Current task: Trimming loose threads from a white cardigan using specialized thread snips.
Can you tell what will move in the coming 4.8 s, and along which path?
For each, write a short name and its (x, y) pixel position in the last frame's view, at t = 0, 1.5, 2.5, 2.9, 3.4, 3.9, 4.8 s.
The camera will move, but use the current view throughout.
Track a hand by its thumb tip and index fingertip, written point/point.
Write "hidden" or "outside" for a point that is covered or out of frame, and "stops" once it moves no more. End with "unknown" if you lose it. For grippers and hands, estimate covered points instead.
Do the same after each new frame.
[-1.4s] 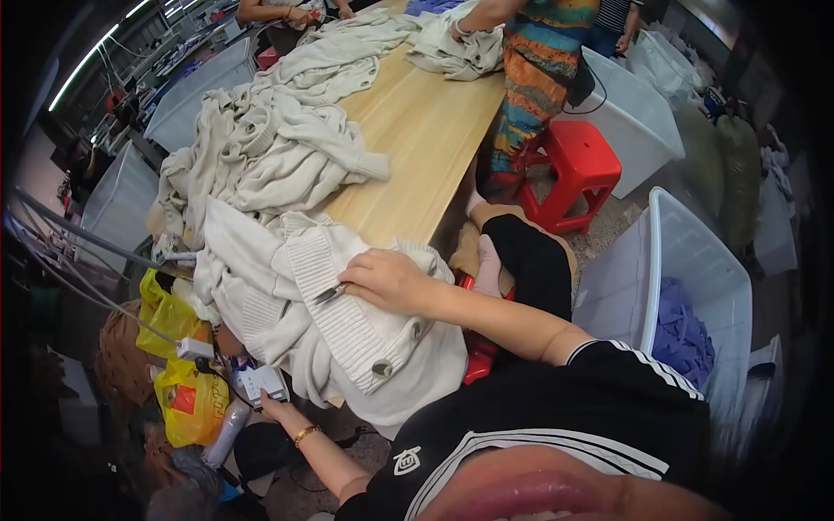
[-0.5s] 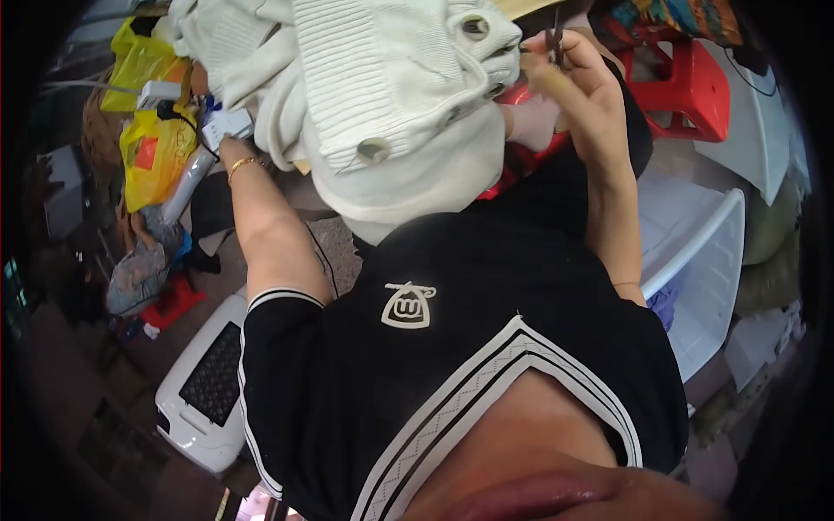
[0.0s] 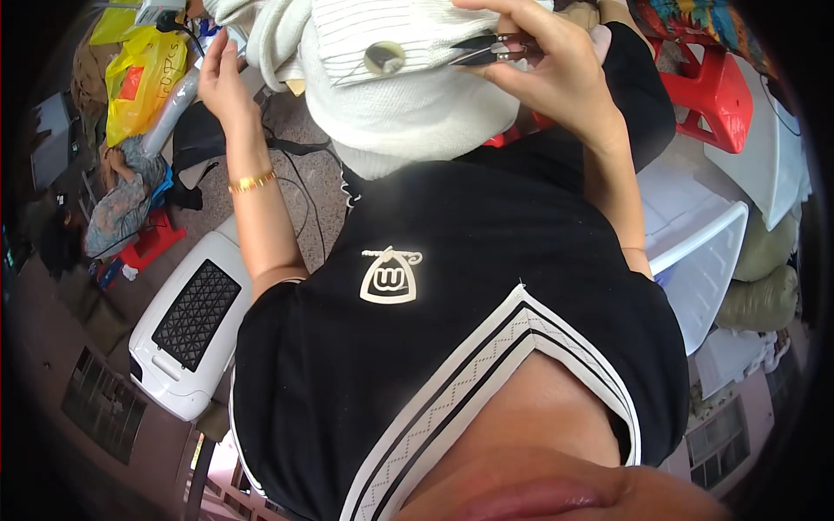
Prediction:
black thread snips: (495, 49) (439, 49) (449, 4) (423, 3) (412, 4) outside (554, 16)
white knit cardigan: (397, 72) (394, 82) (414, 74) (408, 83) (408, 84) (409, 75) (396, 43)
left hand: (229, 42)/(223, 32) (360, 45)/(366, 13) (379, 10)/(366, 2) (368, 9)/(353, 2) (367, 13)/(352, 7) (389, 54)/outside (93, 81)/(113, 47)
right hand: (481, 67)/outside (420, 28)/outside (437, 29)/outside (441, 34)/outside (431, 27)/outside (454, 14)/outside (514, 19)/outside

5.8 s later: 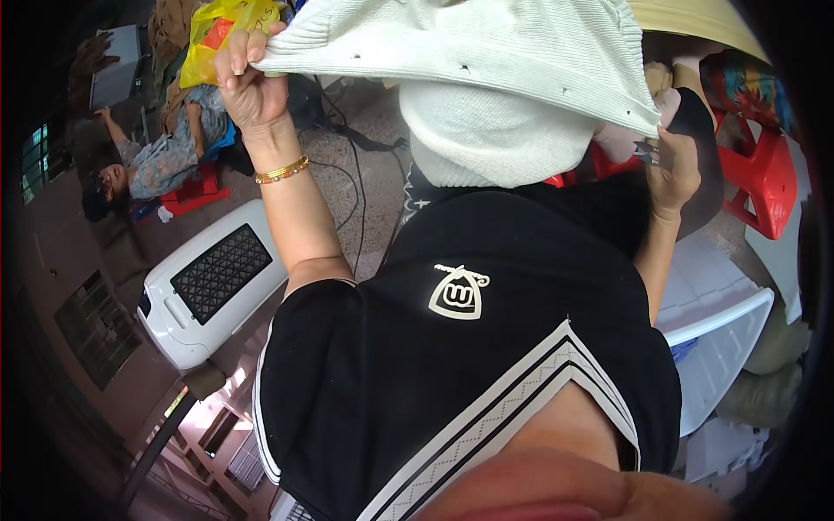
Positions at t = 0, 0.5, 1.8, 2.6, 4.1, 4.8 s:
black thread snips: (648, 154) (653, 152) (500, 112) (518, 108) (459, 93) (566, 142)
white knit cardigan: (482, 72) (490, 90) (488, 127) (469, 122) (440, 114) (474, 105)
left hand: (224, 73)/(226, 96) (218, 93)/(225, 109) (433, 107)/(457, 114) (393, 107)/(426, 114) (349, 102)/(367, 79) (330, 80)/(346, 66)
right hand: (653, 141)/(659, 125) (659, 141)/(666, 128) (508, 129)/(504, 86) (520, 126)/(517, 89) (472, 114)/(468, 63) (556, 146)/(572, 116)

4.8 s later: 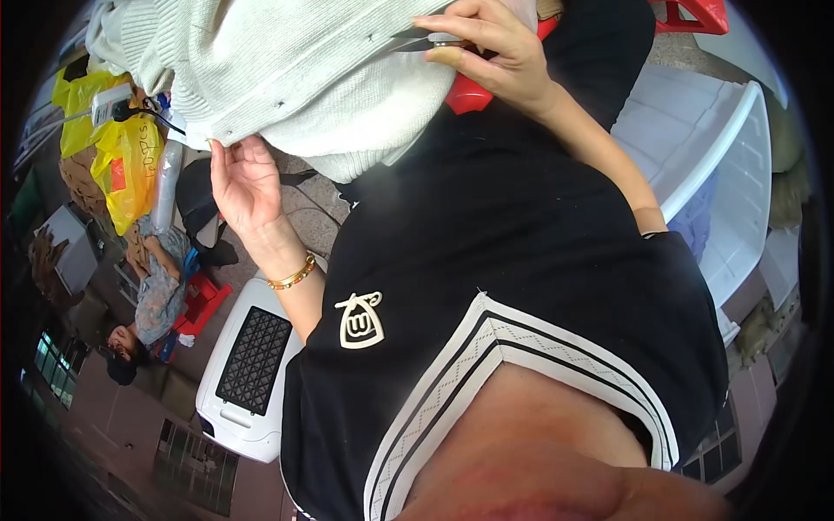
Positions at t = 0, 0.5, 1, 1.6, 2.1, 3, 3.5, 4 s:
black thread snips: (437, 44) (392, 42) (397, 43) outside outside outside (718, 29) (677, 51)
white knit cardigan: (332, 78) (314, 76) (314, 78) (310, 37) (199, 77) hidden hidden hidden
left hand: (210, 150)/(215, 129) (212, 145)/(219, 127) (212, 148)/(219, 128) (196, 159)/(197, 130) (79, 428)/(44, 400) unknown
right hand: (431, 56)/(419, 15) (399, 53)/(384, 17) (401, 56)/(386, 19) outside outside unknown

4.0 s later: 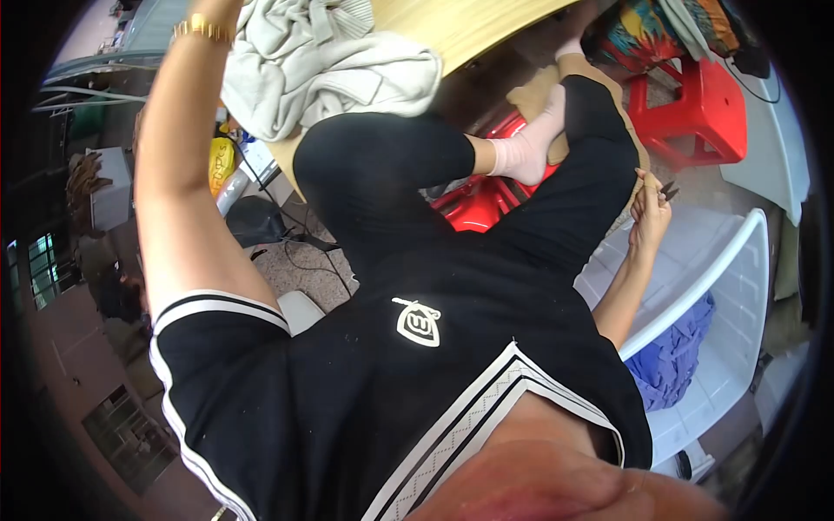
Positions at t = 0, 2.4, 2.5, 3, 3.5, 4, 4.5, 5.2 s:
black thread snips: (666, 194) (430, 231) (450, 170) (499, 53) (483, 27) (442, 37) (411, 50) (429, 43)
white knit cardigan: (326, 72) (306, 79) (348, 120) (375, 137) (376, 120) (363, 127) (350, 138) (346, 132)
left hand: outside (118, 188)/(92, 77) (232, 210)/(276, 160) (262, 116)/(274, 81) (265, 55)/(274, 47) (260, 99)/(268, 93) (314, 94)/(308, 65) (261, 83)/(286, 48)
right hand: (648, 176)/(640, 169) (382, 283)/(365, 268) (413, 184)/(392, 175) (465, 57)/(450, 41) (448, 24)/(437, 14) (404, 48)/(399, 23) (374, 67)/(367, 40) (407, 68)/outside

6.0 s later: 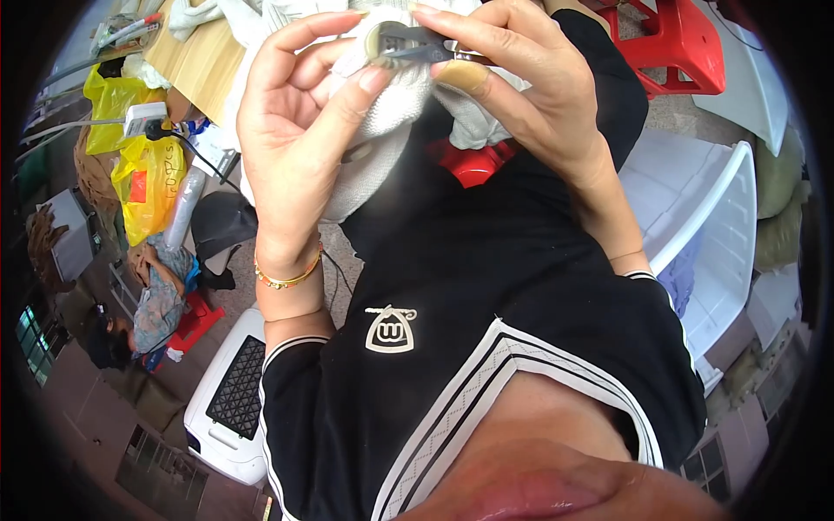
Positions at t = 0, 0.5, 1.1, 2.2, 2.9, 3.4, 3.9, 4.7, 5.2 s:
black thread snips: (427, 47) (431, 44) (465, 41) (444, 45) (423, 27) (435, 29) (428, 32) (422, 29) (420, 52)
white knit cardigan: (384, 104) (394, 108) (384, 109) (381, 97) (385, 100) (389, 101) (384, 100) (386, 105) (344, 141)
left hand: (374, 77)/(350, 16) (373, 78)/(345, 20) (346, 76)/(327, 33) (365, 37)/(356, 33) (356, 28)/(350, 27) (353, 30)/(347, 29) (359, 43)/(354, 39) (322, 34)/(325, 22) (295, 143)/(290, 103)
right hand: (442, 81)/(421, 5) (440, 70)/(424, 10) (422, 50)/(395, 23) (440, 51)/(433, 15) (447, 52)/(440, 3) (455, 51)/(448, 1) (443, 55)/outside (454, 54)/(440, 8) (405, 95)/(389, 21)

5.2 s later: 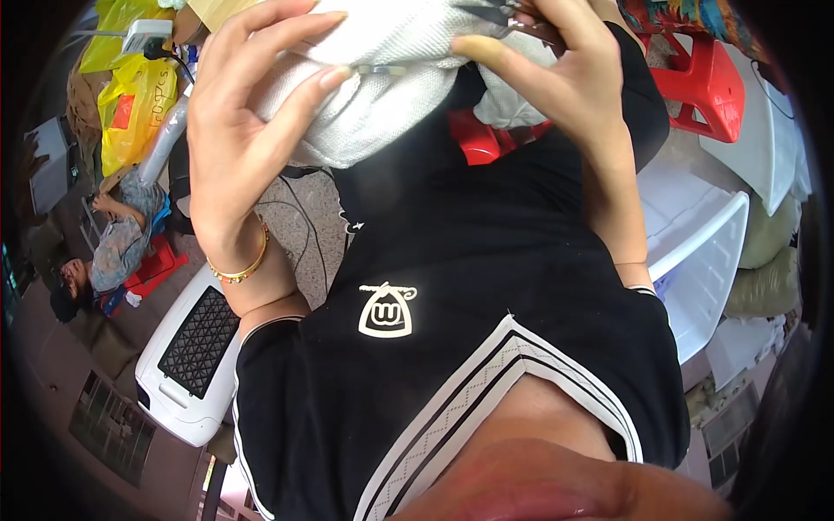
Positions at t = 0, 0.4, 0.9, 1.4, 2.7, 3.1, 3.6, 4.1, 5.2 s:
black thread snips: (495, 12) outside (456, 28) (502, 1) (497, 13) (471, 7) (451, 12) (482, 6) (460, 23)
white knit cardigan: (384, 78) (438, 45) (389, 63) (403, 65) (412, 68) (416, 70) (418, 68) (411, 73) (383, 88)
left hand: (325, 67)/(336, 20) outside outside (400, 16)/outside outside outside (400, 8)/(385, 3) (383, 15)/outside (261, 3)/outside
right hand: (464, 49)/outside outside (465, 21)/outside outside (492, 40)/outside (486, 33)/outside (477, 39)/(487, 4) (477, 37)/outside (399, 53)/outside

